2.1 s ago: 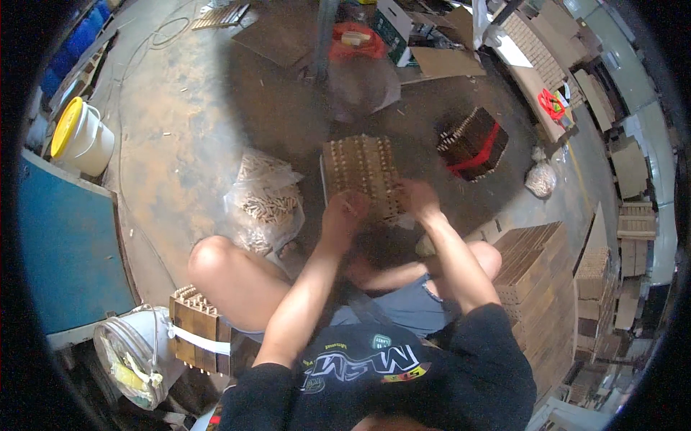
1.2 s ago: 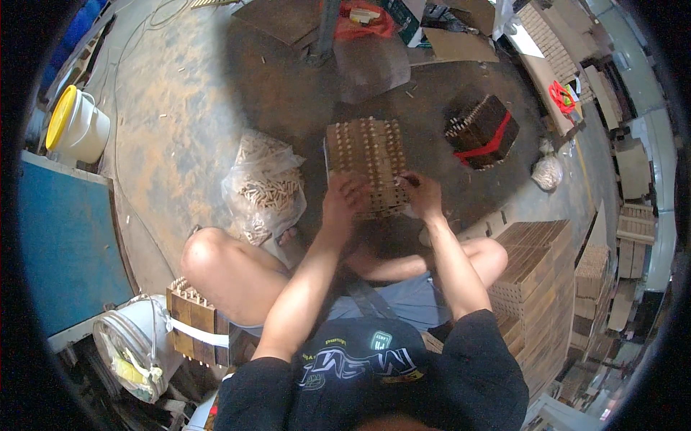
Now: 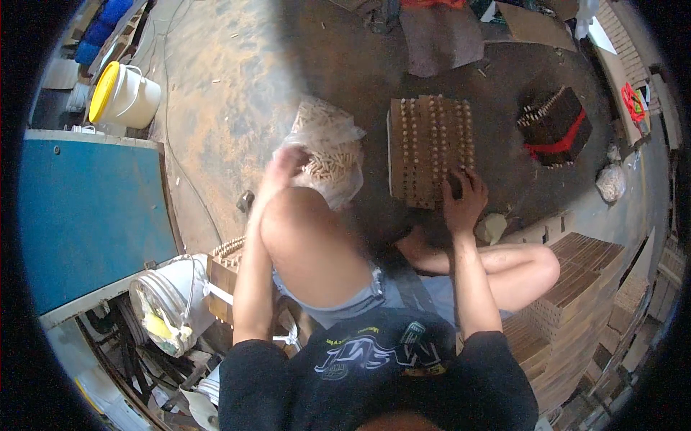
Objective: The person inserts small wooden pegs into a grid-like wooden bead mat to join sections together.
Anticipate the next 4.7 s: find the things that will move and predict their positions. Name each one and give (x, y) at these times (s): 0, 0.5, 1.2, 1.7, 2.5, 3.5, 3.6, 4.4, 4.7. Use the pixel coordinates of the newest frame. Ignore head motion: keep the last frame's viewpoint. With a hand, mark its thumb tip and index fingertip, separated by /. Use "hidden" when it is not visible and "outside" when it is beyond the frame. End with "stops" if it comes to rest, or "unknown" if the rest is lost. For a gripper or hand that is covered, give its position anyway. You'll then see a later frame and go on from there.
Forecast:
handful of wooden pegs: hidden hidden hidden hidden hidden (425, 221) (422, 216) (417, 194) (423, 201)
small wooden peg: hidden hidden hidden hidden hidden (451, 203) (460, 198) (471, 178) hidden
left hand: (291, 155)/(298, 146) (324, 184)/(321, 172) (321, 161)/(315, 156) (309, 169)/(306, 167) (277, 177)/(282, 178) (433, 210)/(432, 198) (428, 208)/(427, 193) (422, 200)/(431, 193) (433, 205)/(438, 192)
right hand: (447, 183)/(459, 172) (448, 186)/(457, 176) (450, 190)/(457, 180) (447, 186)/(456, 177) (459, 231)/(464, 220) (465, 206)/(463, 202) (472, 201)/(468, 199) (472, 178)/(469, 170) (470, 178)/(471, 165)

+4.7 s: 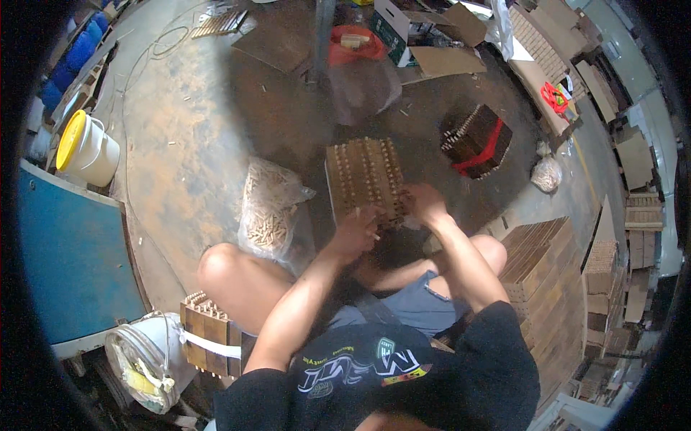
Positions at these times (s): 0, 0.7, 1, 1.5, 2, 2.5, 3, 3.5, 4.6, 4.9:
handful of wooden pegs: (366, 224) (367, 227) (361, 222) (359, 220) (352, 216) (354, 218) (358, 218) (360, 218) (380, 232) (374, 223)
small wooden peg: hidden hidden hidden hidden hidden hidden hidden hidden (391, 220) (410, 206)
left hand: (375, 226)/(378, 214) (377, 223)/(382, 217) (367, 220)/(369, 212) (368, 213)/(366, 207) (361, 220)/(361, 211) (363, 224)/(361, 211) (364, 207)/(374, 212) (367, 214)/(373, 218) (387, 226)/(383, 227) (376, 229)/(379, 223)
right hand: (405, 200)/(404, 189) (410, 209)/(408, 208) (406, 205)/(405, 199) (391, 218)/(392, 206) (411, 204)/(412, 199) (404, 205)/(404, 198) (375, 233)/(375, 222) (414, 205)/(414, 203) (406, 218)/(407, 214) (411, 207)/(413, 199)

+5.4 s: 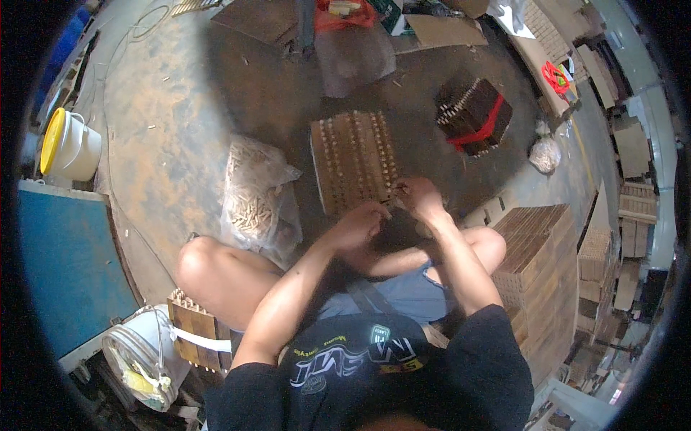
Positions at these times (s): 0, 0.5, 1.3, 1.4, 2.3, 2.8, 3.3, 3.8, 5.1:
handful of wooden pegs: (383, 214) (372, 210) (354, 204) (353, 202) (359, 207) (354, 203) (357, 202) (367, 208) hidden
small wooden peg: hidden hidden hidden hidden (368, 205) (405, 192) (398, 195) hidden hidden
left hand: (376, 213)/(385, 211) (393, 249)/(402, 253) (359, 199)/(363, 197) (352, 189)/(359, 193) (368, 210)/(370, 193) (357, 198)/(356, 188) (357, 193)/(360, 188) (374, 206)/(374, 208) (377, 218)/(376, 216)
right hand: (400, 193)/(398, 184) (390, 230)/(383, 231) (397, 201)/(397, 192) (393, 200)/(393, 190) (381, 200)/(379, 197) (410, 191)/(412, 185) (403, 196)/(403, 188) (381, 218)/(382, 209) (378, 216)/(379, 205)

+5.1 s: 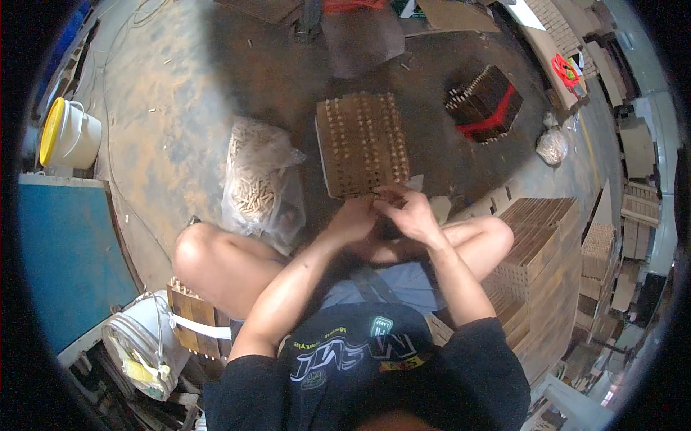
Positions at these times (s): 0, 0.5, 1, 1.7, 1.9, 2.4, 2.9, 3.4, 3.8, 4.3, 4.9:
handful of wooden pegs: hidden hidden (345, 180) (359, 188) (353, 183) (338, 174) (158, 182) hidden hidden hidden hidden
small wooden peg: (376, 195) (395, 185) (392, 189) hidden hidden hidden hidden hidden hidden hidden hidden
small wooden peg: hidden hidden hidden (365, 184) (368, 170) (375, 189) hidden hidden hidden hidden hidden
left hand: (381, 203)/(379, 201) (371, 203)/(372, 198) (344, 169)/(349, 160) (352, 172)/(364, 167) (347, 168)/(360, 165) (320, 154)/(332, 150) (125, 189)/(143, 155) (253, 191)/(248, 192) (270, 190)/(258, 178) (254, 191)/(248, 192) (223, 173)/(224, 182)
right hand: (382, 201)/(383, 190) (408, 186)/(409, 181) (400, 192)/(397, 184) (368, 186)/(367, 177) (382, 173)/(382, 169) (382, 188)/(382, 183) (376, 192)/(373, 183) (385, 230)/(386, 221) (396, 231)/(397, 224) (389, 227)/(389, 222) (391, 225)/(392, 219)

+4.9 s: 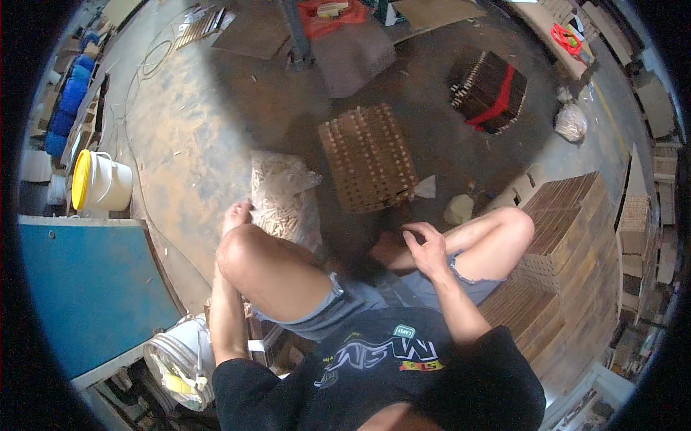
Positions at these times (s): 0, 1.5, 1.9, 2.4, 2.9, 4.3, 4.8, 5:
handful of wooden pegs: hidden (363, 214) (369, 223) (368, 215) (378, 216) (384, 221) (378, 216) (383, 214)
small wooden peg: hidden hidden (374, 224) (399, 196) hidden hidden hidden hidden
small wooden peg: hidden hidden hidden hidden hidden (389, 213) (403, 186) (395, 185)
left hand: (249, 200)/(251, 208) (354, 203)/(361, 206) (354, 205)/(363, 201) (357, 198)/(365, 202) (366, 198)/(380, 200) (379, 205)/(387, 206) (370, 200)/(375, 203) (373, 199)/(378, 202)
right hand: (409, 232)/(409, 226) (375, 255)/(363, 245) (385, 225)/(385, 218) (404, 198)/(401, 191) (388, 201)/(387, 188) (393, 214)/(396, 208) (405, 189)/(402, 183) (404, 188)/(399, 181)

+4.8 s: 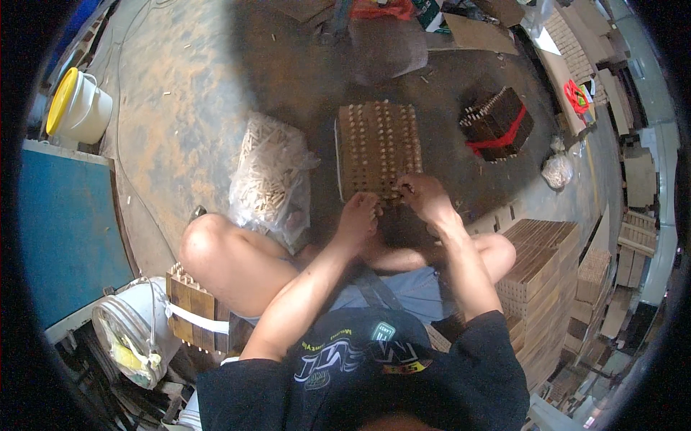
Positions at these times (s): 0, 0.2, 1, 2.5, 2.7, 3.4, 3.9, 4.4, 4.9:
handful of wooden pegs: (376, 211) (380, 210) (370, 204) (363, 200) (364, 200) (373, 208) (365, 197) stops
small wooden peg: hidden hidden hidden hidden hidden (378, 200) (394, 181) (385, 181) hidden
left hand: (371, 193)/(375, 198) (374, 194)/(377, 198) (360, 185)/(380, 189) (356, 182)/(366, 190) (353, 181)/(364, 187) (382, 199)/(378, 191) (372, 192)/(363, 184) (371, 198)/(367, 187) (363, 185)/(365, 191)
right hand: (405, 190)/(403, 183) (403, 190)/(398, 181) (374, 223)/(373, 203) (388, 190)/(388, 181) (386, 191)/(387, 183) (377, 204)/(380, 201) (400, 184)/(401, 180) (392, 184)/(391, 178) (390, 185)/(391, 177)

